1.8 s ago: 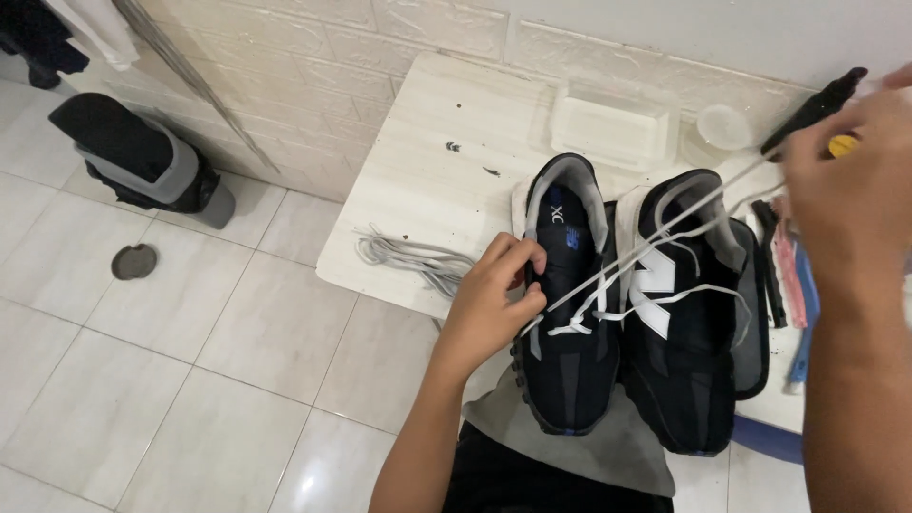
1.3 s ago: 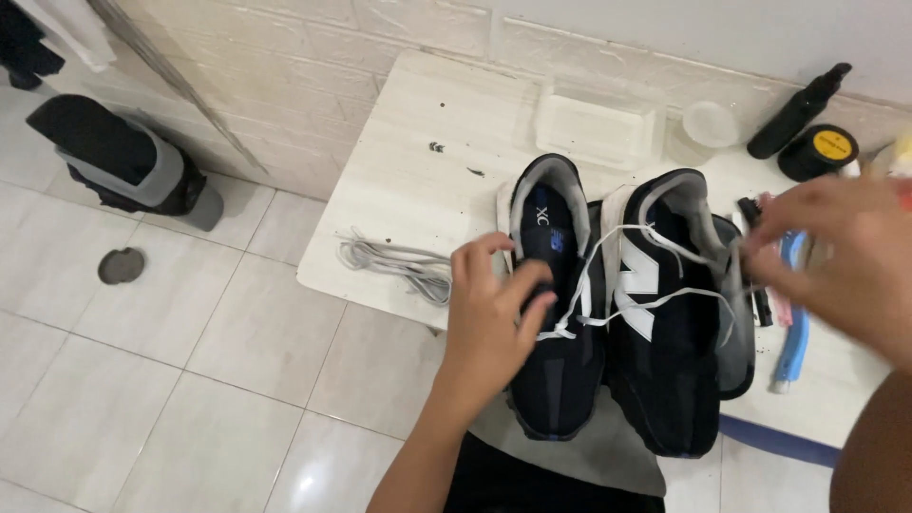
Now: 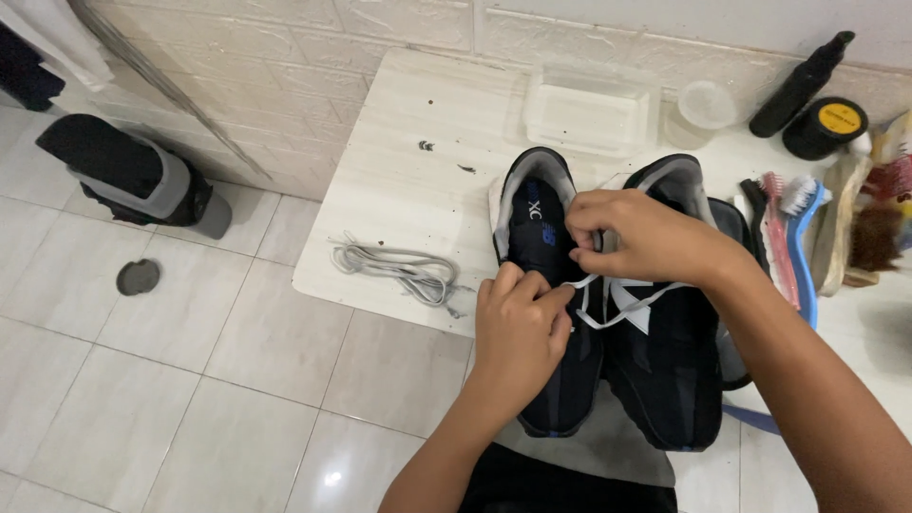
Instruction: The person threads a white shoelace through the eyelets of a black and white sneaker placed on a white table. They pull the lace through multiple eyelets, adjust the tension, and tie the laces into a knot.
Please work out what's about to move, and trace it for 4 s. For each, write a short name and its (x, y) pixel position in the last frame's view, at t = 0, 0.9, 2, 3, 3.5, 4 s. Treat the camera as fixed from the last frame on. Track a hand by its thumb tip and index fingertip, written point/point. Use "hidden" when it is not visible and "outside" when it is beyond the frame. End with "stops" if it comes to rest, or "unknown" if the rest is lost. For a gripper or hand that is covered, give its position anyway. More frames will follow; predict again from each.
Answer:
white shoelace: (587, 296) (581, 297) (594, 316) (594, 318) (586, 309) (596, 316)
left hand: (559, 307)/(572, 294) (542, 279)/(548, 293) (563, 313)/(573, 285) (550, 310)/(573, 301) (544, 269)/(548, 273) (560, 311)/(560, 281)
right hand: (577, 256)/(593, 256) (579, 251)/(603, 254) (568, 249)/(604, 254) (558, 243)/(603, 253) (564, 240)/(614, 248) (562, 240)/(612, 251)

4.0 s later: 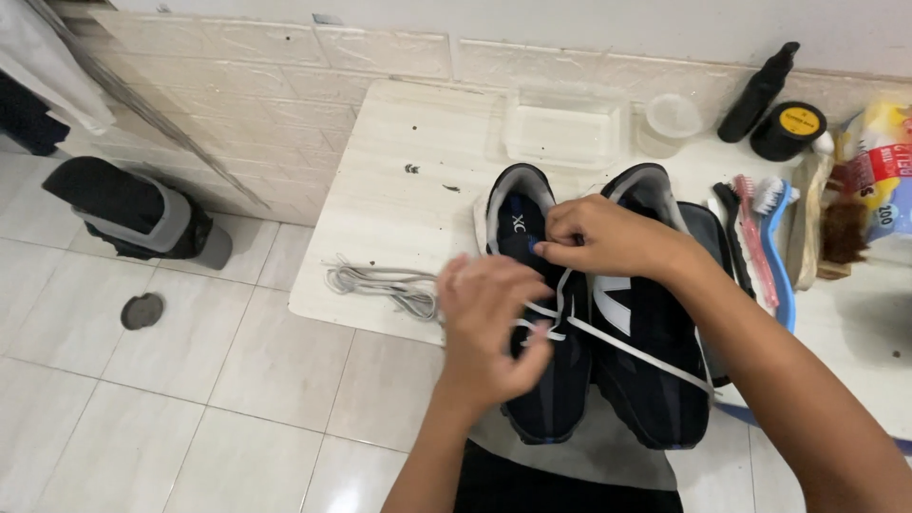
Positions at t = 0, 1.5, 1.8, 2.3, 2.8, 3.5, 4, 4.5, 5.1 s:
white shoelace: (570, 318) (565, 320) (565, 317) (557, 312) (538, 328) (552, 330) (510, 314) (487, 329) (469, 367)
left hand: (537, 315)/(534, 286) (550, 307)/(551, 300) (548, 322)/(547, 317) (543, 294)/(544, 297) (508, 300)/(512, 306) (533, 315)/(539, 320) (447, 346)/(454, 344) (427, 372)/(406, 319) (313, 402)/(317, 383)
right hand: (539, 248)/(586, 256) (539, 262)/(571, 259) (544, 277)/(566, 269) (557, 283)/(566, 277) (541, 280)/(551, 264) (569, 304)/(556, 304) (574, 287)/(568, 300) (589, 320)/(572, 317) (532, 350)/(543, 330)

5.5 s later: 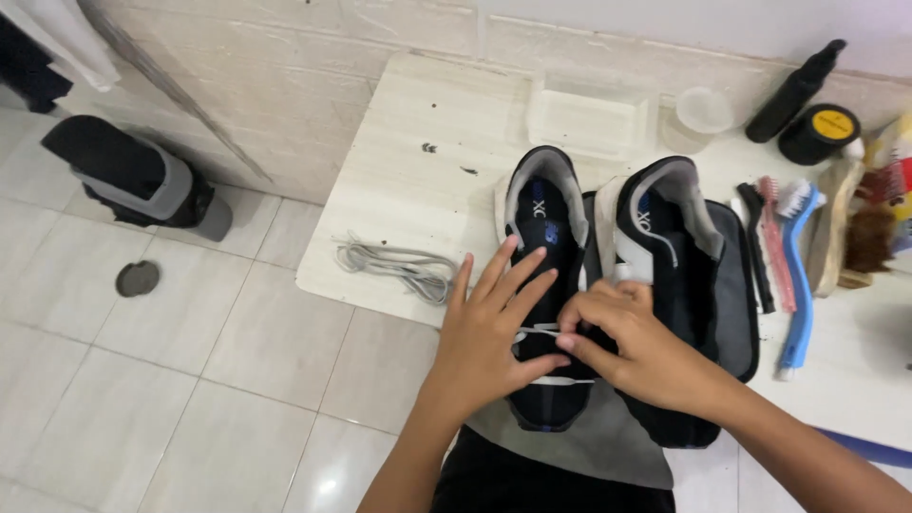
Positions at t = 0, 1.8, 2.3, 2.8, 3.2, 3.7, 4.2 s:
white shoelace: (544, 333) (558, 346) (600, 331) (646, 314) (685, 301) stops
left hand: (569, 356)/(556, 275) (574, 353)/(537, 319) (576, 352)/(536, 320) (575, 355)/(537, 322) (573, 355)/(536, 320) (577, 355)/(537, 320) (577, 357)/(531, 326)
right hand: (561, 339)/(567, 346) (583, 332)/(606, 338) unknown

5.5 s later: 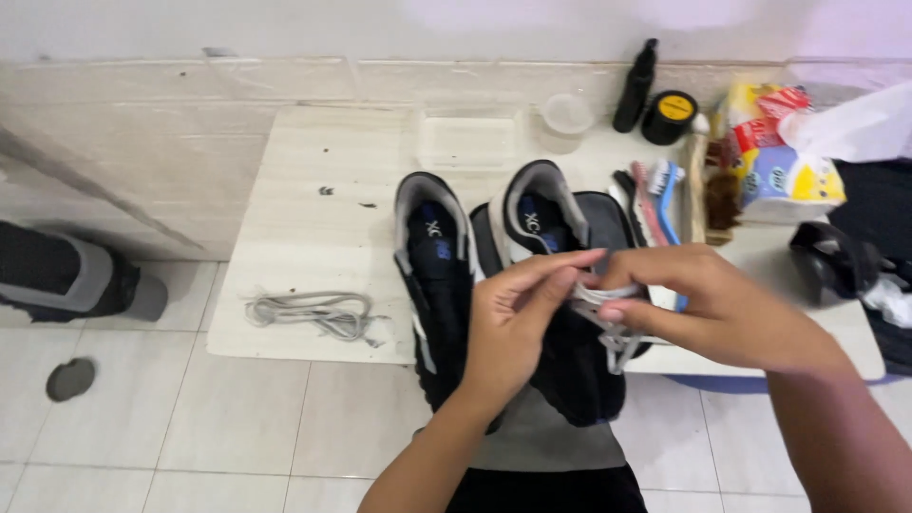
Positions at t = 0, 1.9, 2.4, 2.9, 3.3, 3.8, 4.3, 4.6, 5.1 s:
white shoelace: (606, 306) (627, 241) (501, 225) (545, 264) (567, 242) (580, 250) (600, 253) (635, 237) (577, 224)
left hand: (574, 269)/(595, 252) (647, 327)/(625, 248) (348, 294)/(350, 276) (290, 215)/(292, 228) (569, 266)/(563, 204) (597, 294)/(591, 206) (610, 290)/(600, 211) (670, 163)/(683, 128) (684, 216)/outside
right hand: (604, 320)/(611, 320) (782, 112)/(749, 115) unknown

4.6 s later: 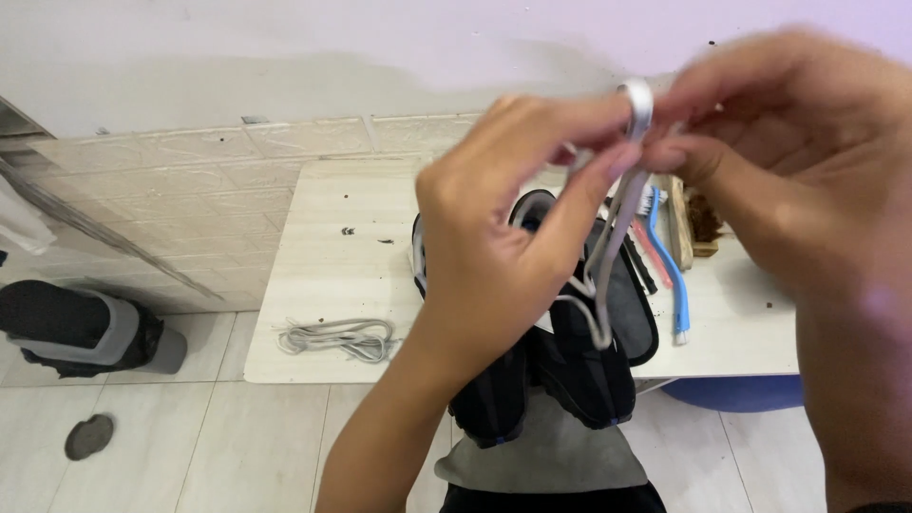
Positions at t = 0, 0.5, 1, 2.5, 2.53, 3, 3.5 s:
white shoelace: (616, 214) (574, 217) (639, 154) (723, 142) (724, 142) (635, 179) (620, 142)
left hand: (630, 154)/(632, 128) (641, 184)/(558, 51) (545, 277)/(561, 306) (427, 276)/(431, 260) (432, 272)/(430, 254) (663, 208)/(684, 170) (554, 200)/(567, 239)
right hand: (640, 145)/(660, 114) (612, 97)/(625, 82) unknown

